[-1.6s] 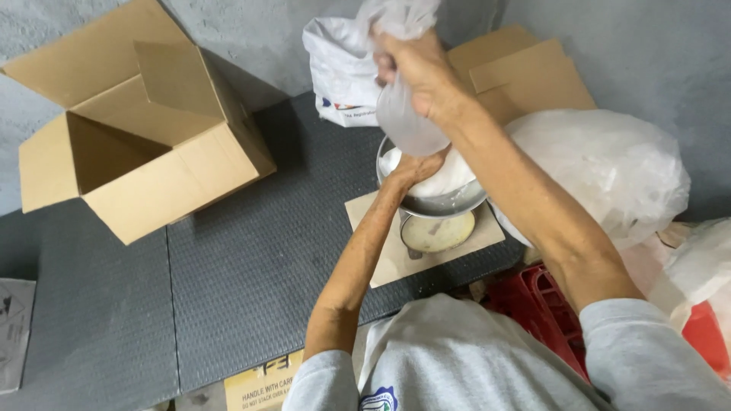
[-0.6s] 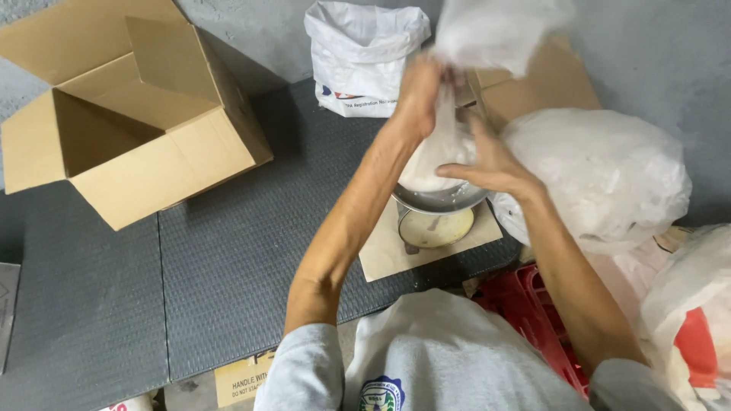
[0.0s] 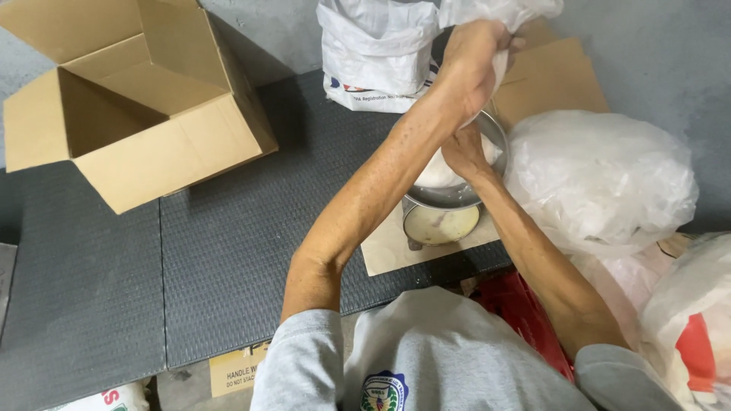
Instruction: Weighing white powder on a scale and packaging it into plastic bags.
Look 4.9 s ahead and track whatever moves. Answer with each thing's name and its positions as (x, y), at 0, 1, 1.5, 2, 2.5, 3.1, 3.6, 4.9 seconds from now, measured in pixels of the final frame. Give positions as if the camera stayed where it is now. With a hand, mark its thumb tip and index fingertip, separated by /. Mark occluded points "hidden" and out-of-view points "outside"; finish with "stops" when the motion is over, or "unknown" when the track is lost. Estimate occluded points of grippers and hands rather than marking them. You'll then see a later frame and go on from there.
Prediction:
plastic bag of white powder: (443, 167) (461, 172) (464, 177) (460, 171) (453, 177) (467, 180) (480, 177) (463, 158)
left hand: (502, 39)/(515, 27) (476, 140)/(479, 127) (476, 147)/(477, 143) (468, 124)/(464, 146) (474, 138)/(469, 149) (474, 143)/(476, 141) (470, 171)/(475, 160) (492, 172)/(485, 164)
right hand: (436, 124)/(439, 112) (468, 65)/(449, 76) outside (557, 86)/(568, 61) (558, 144)/(553, 126) (419, 244)/(414, 226) (385, 232)/(392, 227) (400, 189)/(401, 182)

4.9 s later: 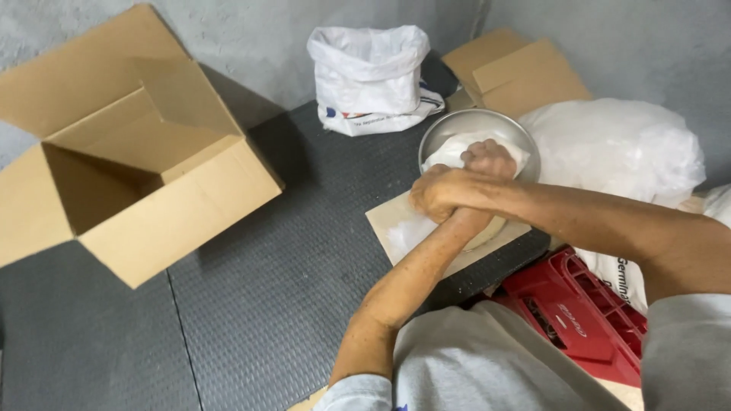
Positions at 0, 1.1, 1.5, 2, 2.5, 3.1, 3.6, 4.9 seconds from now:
plastic bag of white powder: (471, 153) (468, 187) (462, 185) (464, 194) (474, 196) (463, 194) (471, 190) (479, 189)
left hand: (495, 161)/(487, 154) (464, 144)/(465, 151) (459, 139)/(465, 150) (467, 160)/(474, 152) (472, 164)/(469, 151) (466, 161)/(470, 160) (473, 166)/(469, 156) (477, 168)/(468, 162)
right hand: (423, 196)/(419, 188) (515, 118)/(508, 117) (488, 172)/(496, 154) (471, 168)/(479, 157) (483, 163)/(489, 155) (480, 160)/(485, 151) (475, 163)/(481, 157) (485, 160)/(487, 164)

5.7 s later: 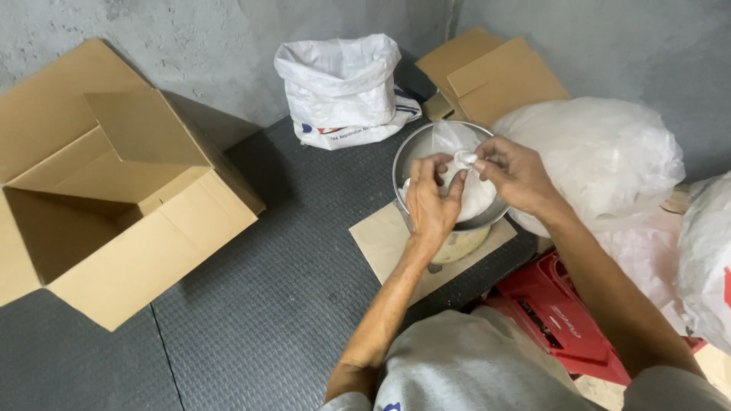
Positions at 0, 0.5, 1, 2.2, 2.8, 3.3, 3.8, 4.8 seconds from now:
plastic bag of white powder: (467, 190) (467, 188) (469, 189) (456, 186) (472, 195) (494, 187) (486, 193) (451, 241)
left hand: (471, 182)/(458, 164) (468, 175)/(460, 161) (468, 177)/(463, 163) (464, 181)/(460, 169) (466, 177)/(461, 168) (486, 195)/(476, 173) (433, 196)/(432, 188) (445, 303)/(419, 237)
right hand: (476, 165)/(475, 158) (471, 165)/(472, 160) (476, 158)/(473, 157) (461, 181)/(469, 168) (482, 176)/(484, 171) (499, 200)/(506, 159) (495, 181)/(506, 168) (465, 211)/(467, 196)

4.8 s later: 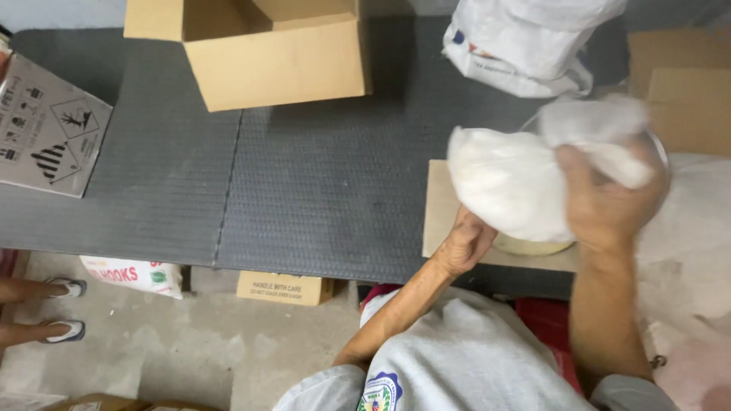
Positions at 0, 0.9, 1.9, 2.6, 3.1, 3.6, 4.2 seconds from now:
plastic bag of white powder: (520, 183) (389, 200) (372, 182) stops
thin translucent plastic bag: hidden hidden hidden hidden outside (663, 321) (497, 261)
left hand: (470, 221)/(491, 171) (376, 191)/(398, 192) (392, 197)/(394, 202) (527, 274)/(534, 269) (684, 338)/(674, 291) (626, 309)/(631, 278) (456, 269)/(467, 260)
right hand: (562, 153)/(576, 143) (393, 182)/(406, 173) (409, 201)/(411, 192) outside outside outside (490, 300)/(498, 265)

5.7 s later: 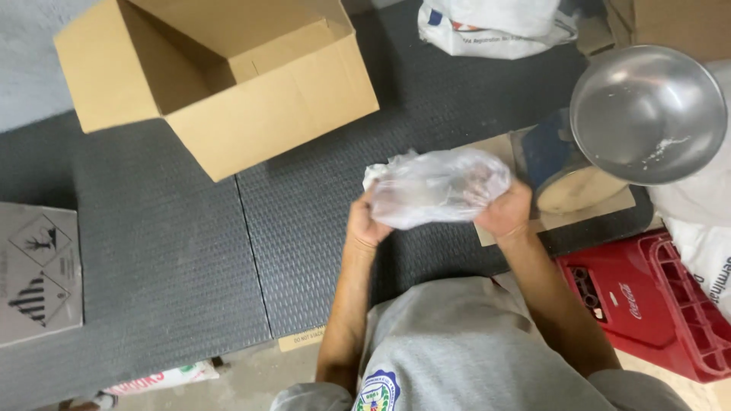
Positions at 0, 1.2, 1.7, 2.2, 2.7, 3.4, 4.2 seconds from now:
plastic bag of white powder: (383, 175) (383, 175) (383, 175) (398, 193) (400, 193) (447, 208) (421, 216)
thin translucent plastic bag: (439, 188) (415, 185) (375, 180) (353, 184) (351, 180) (377, 170) (416, 201)
left hand: (374, 180)/(393, 172) (363, 195)/(362, 172) (336, 202)/(331, 198) (323, 211)/(316, 206) (319, 210)/(316, 205) (345, 199)/(339, 194) (386, 220)/(386, 212)
right hand: (495, 178)/(483, 181) (478, 177)/(457, 160) (436, 158)/(428, 139) (396, 205)/(421, 171) (408, 190)/(416, 177) (449, 198)/(451, 192) (440, 199)/(438, 197)

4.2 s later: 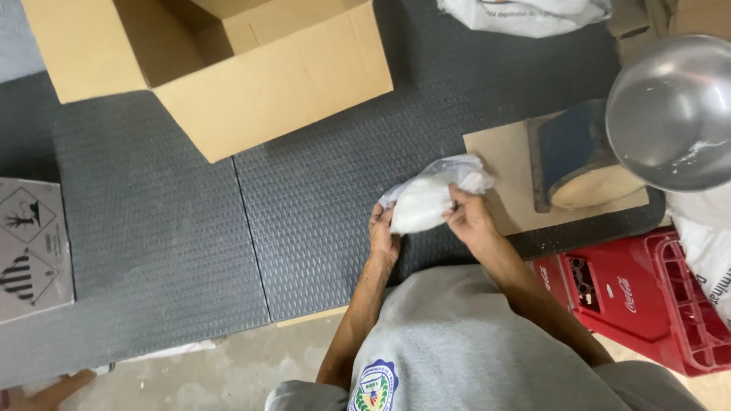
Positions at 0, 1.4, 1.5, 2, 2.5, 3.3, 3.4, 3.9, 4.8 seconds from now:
plastic bag of white powder: (428, 201) (453, 190) (452, 195) (442, 186) (433, 191) (341, 181) (335, 175) (317, 167) (332, 155)
thin translucent plastic bag: (425, 185) (449, 190) (448, 195) (442, 183) (429, 188) (348, 174) (342, 168) (325, 164) (336, 154)
open brown cardboard box: (234, 57) (234, 57) (234, 57) (234, 57) (234, 57) (234, 57) (234, 57) outside outside
left hand: (391, 204)/(391, 195) (412, 205)/(409, 198) (415, 200)/(412, 194) (394, 182)/(399, 184) (386, 174)/(382, 177) (309, 143)/(309, 135) (302, 151)/(301, 141) (295, 32)/outside outside
right hand: (451, 185)/(449, 183) (482, 177)/(501, 159) (475, 173)/(484, 164) (493, 158)/(486, 154) (487, 159)/(485, 159) (387, 158)/(384, 158) (376, 163)/(372, 161) (372, 170)/(367, 170) (373, 171)/(370, 171)

